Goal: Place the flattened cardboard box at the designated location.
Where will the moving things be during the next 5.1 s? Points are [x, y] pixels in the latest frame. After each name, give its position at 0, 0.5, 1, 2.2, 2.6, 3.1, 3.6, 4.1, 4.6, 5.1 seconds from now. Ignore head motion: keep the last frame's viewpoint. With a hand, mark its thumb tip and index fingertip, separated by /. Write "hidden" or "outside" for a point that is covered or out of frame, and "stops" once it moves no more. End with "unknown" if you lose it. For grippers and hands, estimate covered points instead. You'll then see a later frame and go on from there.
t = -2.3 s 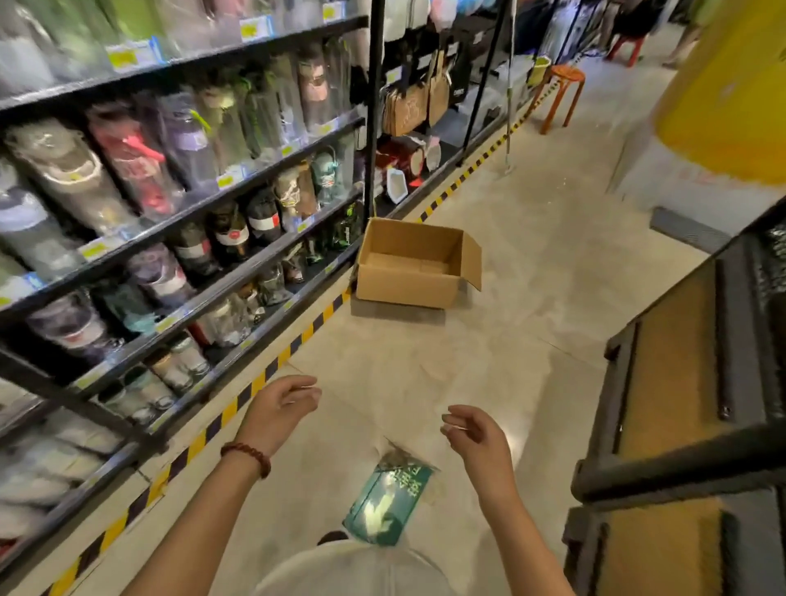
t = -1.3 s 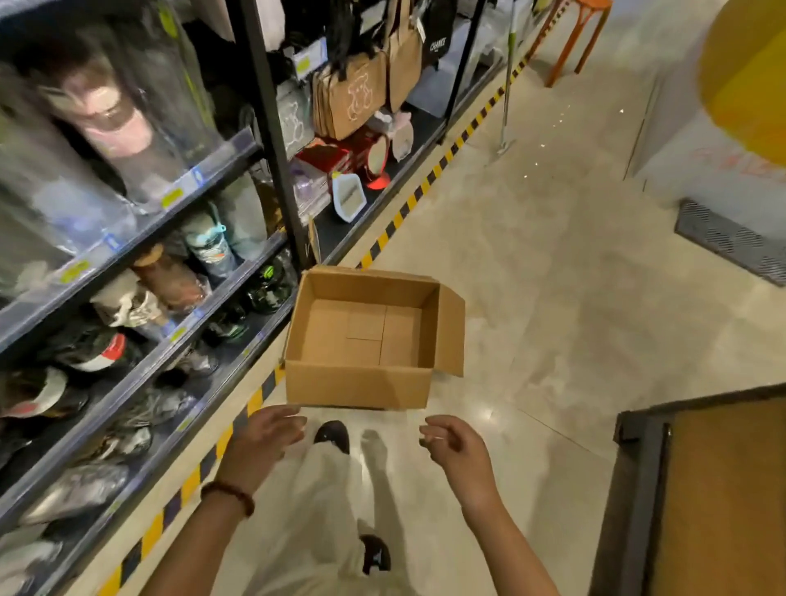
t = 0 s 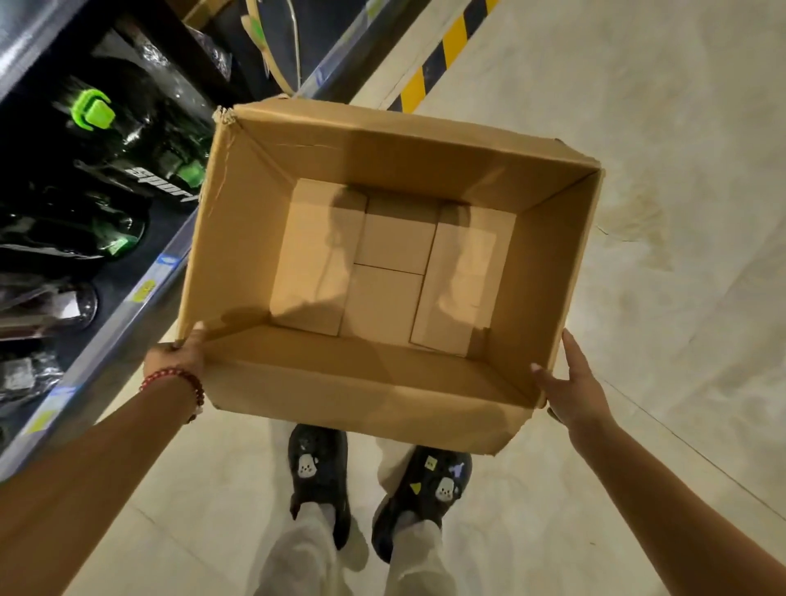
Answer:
brown cardboard box with orange print: [387, 276] [398, 294] [411, 315] [427, 405] [421, 427] [414, 480] [405, 533] [412, 536] [412, 594] [384, 556]

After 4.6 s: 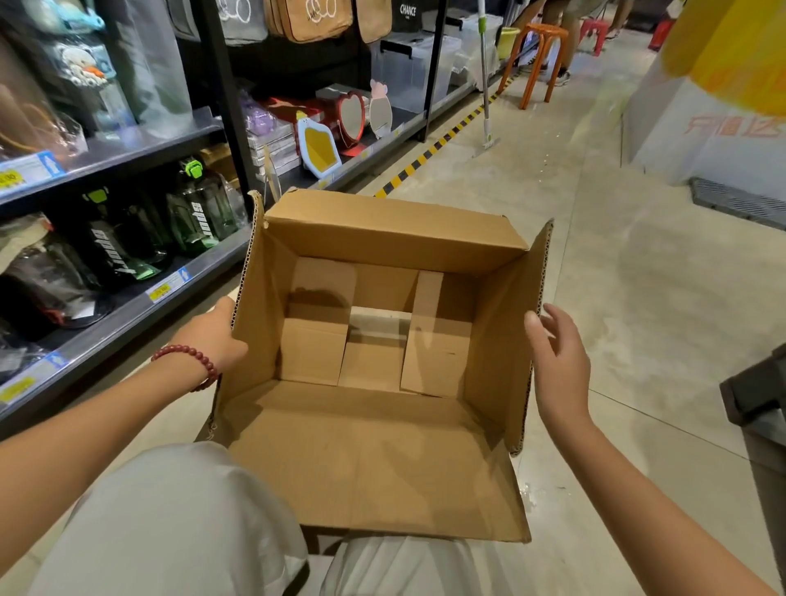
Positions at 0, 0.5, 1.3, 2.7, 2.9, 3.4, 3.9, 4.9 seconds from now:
brown cardboard box with orange print: [381, 362] [357, 353] [369, 334] [482, 321] [483, 325] [499, 332] [473, 323] [509, 349]
left hand: [233, 341]/[230, 314] [217, 359]/[219, 336] [263, 348]/[232, 338] [451, 314]/[416, 280] [491, 335]/[485, 306] [528, 414]/[529, 391] [406, 330]/[395, 311] [432, 396]/[435, 343]
right hand: [526, 312]/[543, 298] [497, 336]/[490, 333] [483, 413]/[482, 396] [482, 407]/[456, 390] [522, 432]/[490, 411] [592, 434]/[585, 423] [488, 423]/[484, 360] [487, 410]/[495, 390]

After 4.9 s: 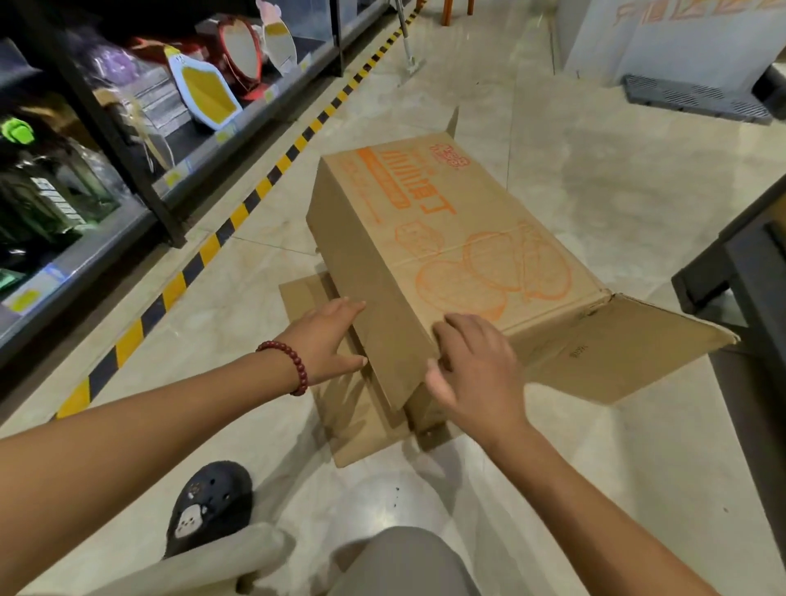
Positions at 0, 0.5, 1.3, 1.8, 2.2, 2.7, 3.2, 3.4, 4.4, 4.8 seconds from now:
brown cardboard box with orange print: [448, 283] [439, 279] [390, 296] [389, 306] [406, 301] [397, 310] [409, 307] [413, 303] [392, 296] [403, 294]
left hand: [371, 356]/[365, 294] [385, 362]/[373, 327] [292, 292]/[284, 280] [380, 266]/[355, 182] [409, 345]/[422, 290] [391, 375]/[370, 390] [352, 277]/[359, 250] [343, 269]/[365, 243] [369, 274]/[390, 231] [386, 316]/[423, 266]
right hand: [432, 358]/[440, 333] [414, 384]/[427, 311] [405, 358]/[426, 304] [429, 330]/[435, 300] [479, 333]/[482, 281] [429, 350]/[473, 310] [422, 380]/[460, 317] [430, 379]/[460, 326] [398, 348]/[414, 291] [420, 353]/[467, 303]

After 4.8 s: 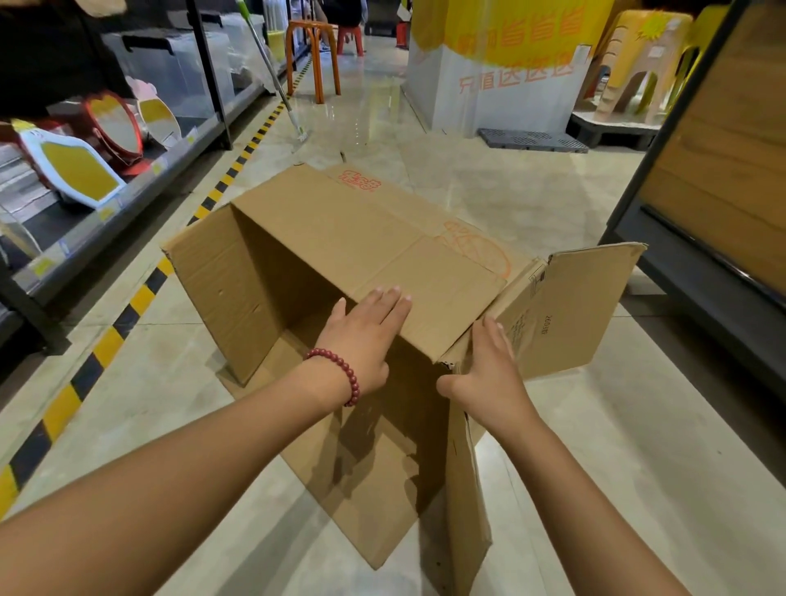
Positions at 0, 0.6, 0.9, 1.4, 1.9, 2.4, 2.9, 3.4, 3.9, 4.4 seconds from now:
brown cardboard box with orange print: [399, 320] [373, 318] [348, 327] [343, 357] [344, 359] [323, 395] [298, 416] [296, 422] [298, 424] [306, 395]
left hand: [383, 351]/[411, 285] [230, 280]/[226, 235] [297, 325]/[299, 289] [325, 461]/[326, 432] [349, 480]/[350, 445] [290, 476]/[273, 459] [194, 523]/[158, 517] [175, 518]/[100, 549] [139, 485]/[99, 489] [123, 438]/[90, 427]
right hand: [441, 377]/[469, 311] [403, 357]/[368, 324] [317, 406]/[320, 350] [392, 486]/[398, 471] [425, 470]/[440, 472] outside [392, 470]/[398, 449] [446, 464]/[483, 448] [455, 453]/[463, 445] [489, 419]/[490, 405]

